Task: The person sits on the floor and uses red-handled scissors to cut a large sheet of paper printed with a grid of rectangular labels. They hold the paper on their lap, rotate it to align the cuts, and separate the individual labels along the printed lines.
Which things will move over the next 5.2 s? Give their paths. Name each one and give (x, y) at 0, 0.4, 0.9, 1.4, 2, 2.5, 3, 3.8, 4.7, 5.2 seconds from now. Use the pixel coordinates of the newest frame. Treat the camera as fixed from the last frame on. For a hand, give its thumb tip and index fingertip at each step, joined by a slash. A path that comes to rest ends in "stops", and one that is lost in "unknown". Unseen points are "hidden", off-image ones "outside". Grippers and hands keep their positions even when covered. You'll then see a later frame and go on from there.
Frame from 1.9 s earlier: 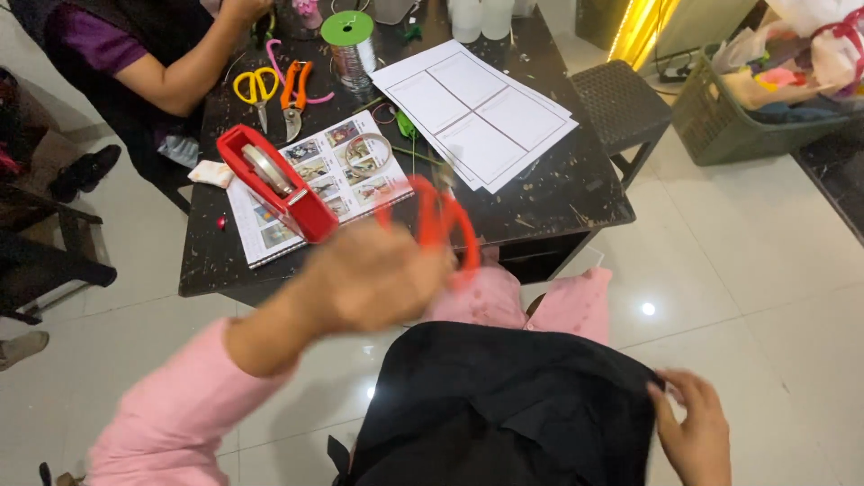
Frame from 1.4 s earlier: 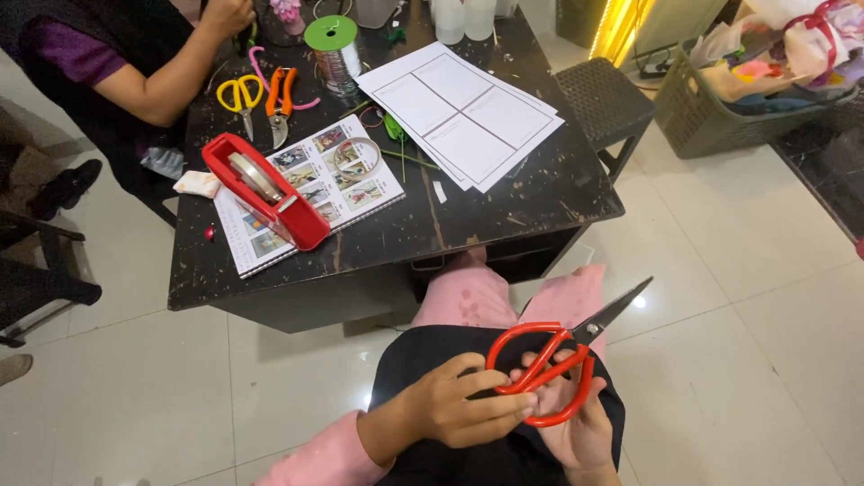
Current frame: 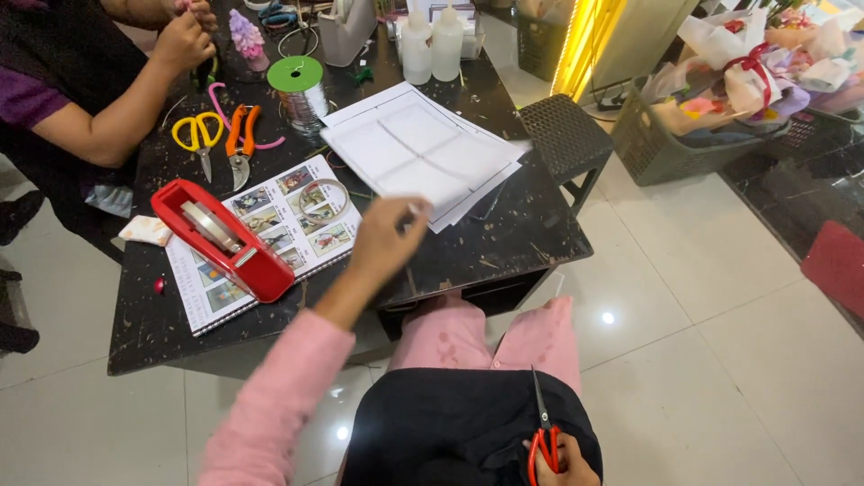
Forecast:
red-handled scissors: (545, 432) (576, 421) (564, 403) (588, 426) (557, 429) (547, 379) (491, 214) (533, 151) (497, 217) (491, 279)
paper sheet with eight labels: hidden hidden hidden hidden hidden hidden (441, 198) (417, 164) (368, 271) (369, 304)
paper sheet with four labels: (420, 155) (433, 244) (435, 250) (436, 236) (417, 151) (422, 143) (419, 139) (418, 115) (432, 157) (436, 170)
stack of printed label sheets: (439, 169) (439, 169) (439, 169) (439, 169) (439, 169) (439, 169) (439, 169) (419, 124) (445, 153) (451, 174)
left hand: (425, 214)/(430, 209) (447, 360)/(450, 354) (389, 326)/(407, 328) (413, 293)/(389, 259) (386, 189)/(368, 171) (390, 174)/(389, 173) (384, 139)/(376, 148) (424, 180)/(410, 189) (336, 325)/(308, 297) (330, 365)/(309, 334)
right hand: (527, 442)/(548, 451) (554, 439)/(562, 430) (539, 410)/(544, 417) (596, 429)/(562, 429) (550, 424)/(534, 438) (526, 370)/(523, 374) (451, 225)/(486, 194) (507, 142)/(525, 145) (471, 214)/(488, 212) (470, 287)/(484, 280)

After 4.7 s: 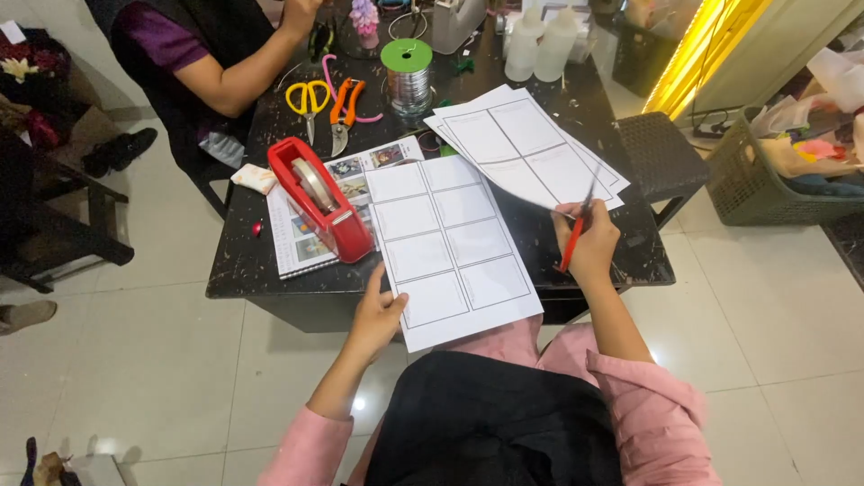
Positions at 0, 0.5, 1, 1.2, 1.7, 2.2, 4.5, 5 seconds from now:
red-handled scissors: (581, 223) (563, 283) (576, 371) (583, 390) (620, 406) (653, 388) (565, 363) (566, 383)
paper sheet with eight labels: (450, 250) (442, 282) (463, 323) (467, 340) (483, 350) (384, 364) (447, 311) (321, 353)
paper sheet with four labels: (522, 154) (526, 177) stops
stack of printed label sheets: (537, 151) (538, 175) stops
left hand: (407, 296)/(384, 265) (394, 331)/(378, 299) (398, 360)/(392, 326) (396, 321)/(401, 308) (467, 424)/(470, 391) (408, 411)/(404, 374) (476, 350)/(487, 382) (451, 362)/(458, 373)
right hand: (553, 215)/(572, 216) (540, 287)/(556, 283) (537, 373)/(557, 375) (543, 391)/(563, 391) (586, 400)/(601, 392) (620, 366)/(606, 361) (520, 354)/(537, 360) (555, 394)/(529, 374)

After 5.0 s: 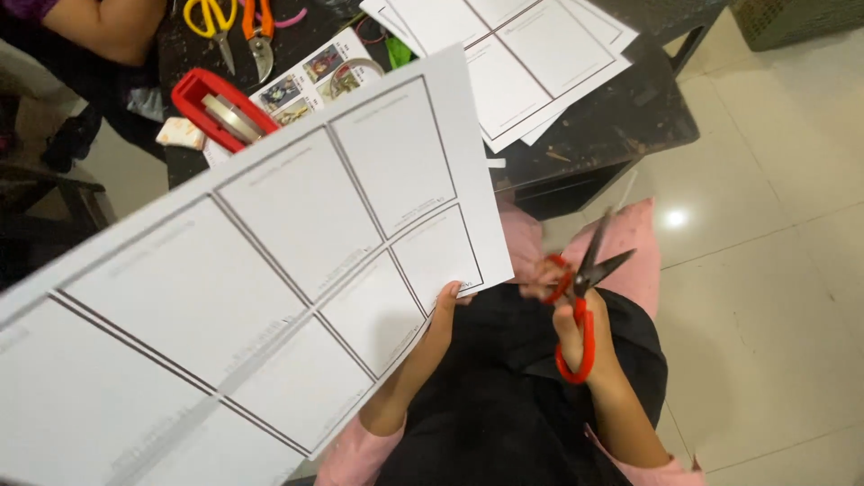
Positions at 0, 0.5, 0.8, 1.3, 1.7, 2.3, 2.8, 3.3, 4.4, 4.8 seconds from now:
red-handled scissors: (578, 290) (523, 360) (519, 353) (515, 350) (514, 348) (513, 343) (511, 340) (511, 339) (504, 337) (511, 334)
paper sheet with eight labels: (311, 311) (284, 320) (273, 324) (274, 336) (272, 340) (278, 326) (280, 313) (284, 303) (286, 290) (306, 279)
left hand: (453, 287)/(464, 295) (454, 318)/(472, 307) (454, 306)/(476, 319) (450, 312)/(469, 307) (448, 318)/(465, 309) (450, 310)/(469, 305) (453, 299)/(478, 304) (451, 299)/(470, 299) (446, 297)/(467, 294) (466, 305)/(487, 326)
right hand: (564, 308)/(536, 286) (514, 369)/(512, 366) (508, 370)/(510, 361) (502, 365)/(508, 358) (504, 365)/(511, 361) (497, 359)/(513, 359) (497, 356)/(513, 358) (495, 353)/(512, 360) (486, 353)/(511, 361) (501, 355)/(508, 353)

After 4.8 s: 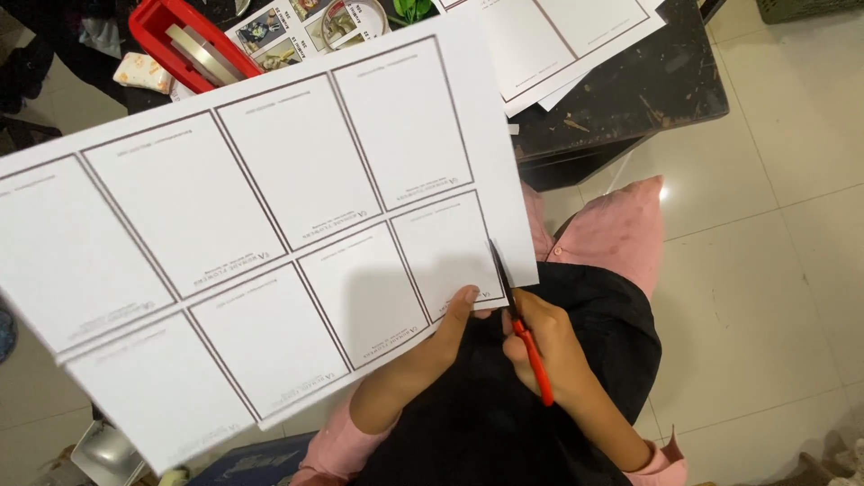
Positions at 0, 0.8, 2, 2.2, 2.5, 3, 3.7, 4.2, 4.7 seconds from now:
red-handled scissors: (518, 323) (518, 320) (519, 321) (524, 322) (532, 317) (532, 314) (531, 308) stops
paper sheet with eight labels: (293, 255) (287, 282) (290, 273) (373, 243) (377, 251) (352, 267) (351, 264) (347, 262) (340, 273)
left hand: (471, 289)/(491, 311) (470, 290)/(496, 298) (486, 313)/(467, 275) (502, 331)/(479, 264) (502, 322)/(469, 252) (496, 297)/(467, 236) (437, 252)/(421, 216) (439, 253)/(422, 216) (488, 331)/(455, 265)
right hand: (511, 348)/(511, 340) (504, 344)/(512, 337) (489, 325)/(497, 316) (489, 320)/(493, 314) (500, 312)/(509, 315) (504, 303)/(506, 313) (505, 300)/(515, 321) (504, 297)/(511, 318) (506, 305)/(515, 320)

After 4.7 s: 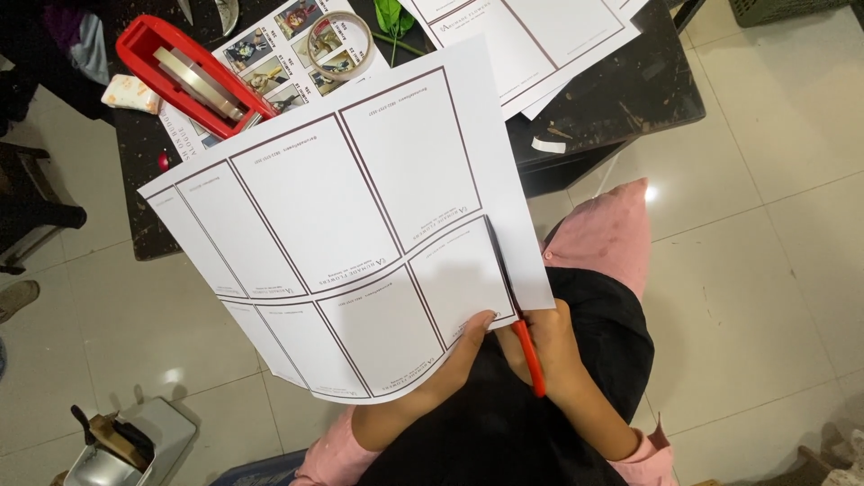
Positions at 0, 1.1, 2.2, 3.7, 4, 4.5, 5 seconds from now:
red-handled scissors: (518, 313) (530, 296) (528, 293) (525, 291) (540, 278) (605, 333) (595, 353)
paper sheet with eight labels: (331, 286) (381, 264) (355, 278) (355, 274) (388, 231) (491, 279) (489, 359)
left hand: (480, 338)/(444, 273) (504, 346)/(487, 278) (497, 336)/(491, 307) (511, 356)/(489, 277) (504, 329)/(509, 296) (441, 331)/(406, 236) (478, 236)/(479, 216)
right hand: (497, 311)/(506, 325) (498, 312)/(512, 316) (513, 317)/(528, 321) (504, 305)/(516, 313) (535, 284)/(544, 296) (606, 324)/(604, 318) (610, 354)/(633, 363)

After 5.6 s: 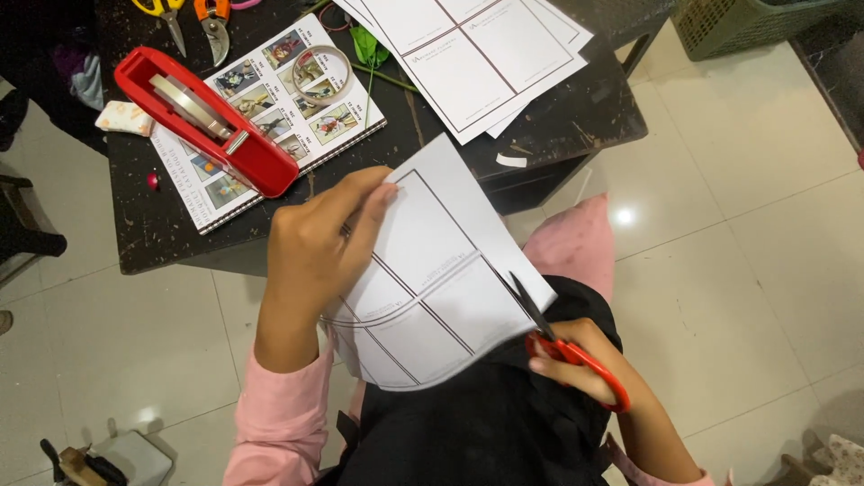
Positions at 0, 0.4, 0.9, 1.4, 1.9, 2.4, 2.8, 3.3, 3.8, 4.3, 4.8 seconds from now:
red-handled scissors: (556, 344) (652, 378) (538, 342) (535, 337) (536, 308) (542, 301) (517, 327) (516, 332) (504, 314) (503, 308) (504, 315)
paper sheet with eight labels: (412, 300) (396, 291) (407, 332) (420, 330) (404, 301) (397, 295) (410, 314) (408, 317) (405, 329) (416, 332) (417, 337)
left hand: (386, 191)/(388, 180) (357, 182)/(361, 172) (383, 220)/(392, 204) (405, 221)/(416, 209) (382, 194)/(389, 180) (410, 210)/(421, 197) (390, 202)/(403, 188) (387, 196)/(399, 183) (400, 195)/(414, 181) (403, 211)/(399, 195) (406, 216)/(404, 200)
right hand: (528, 362)/(561, 367) (608, 391)/(629, 397) (529, 361)/(551, 366) (527, 347)/(537, 353) (525, 342)/(538, 348) (532, 335)/(543, 340) (501, 347)/(499, 335) (504, 341)/(502, 344) (490, 324)/(492, 329) (482, 320)/(488, 314) (484, 323)/(493, 317)

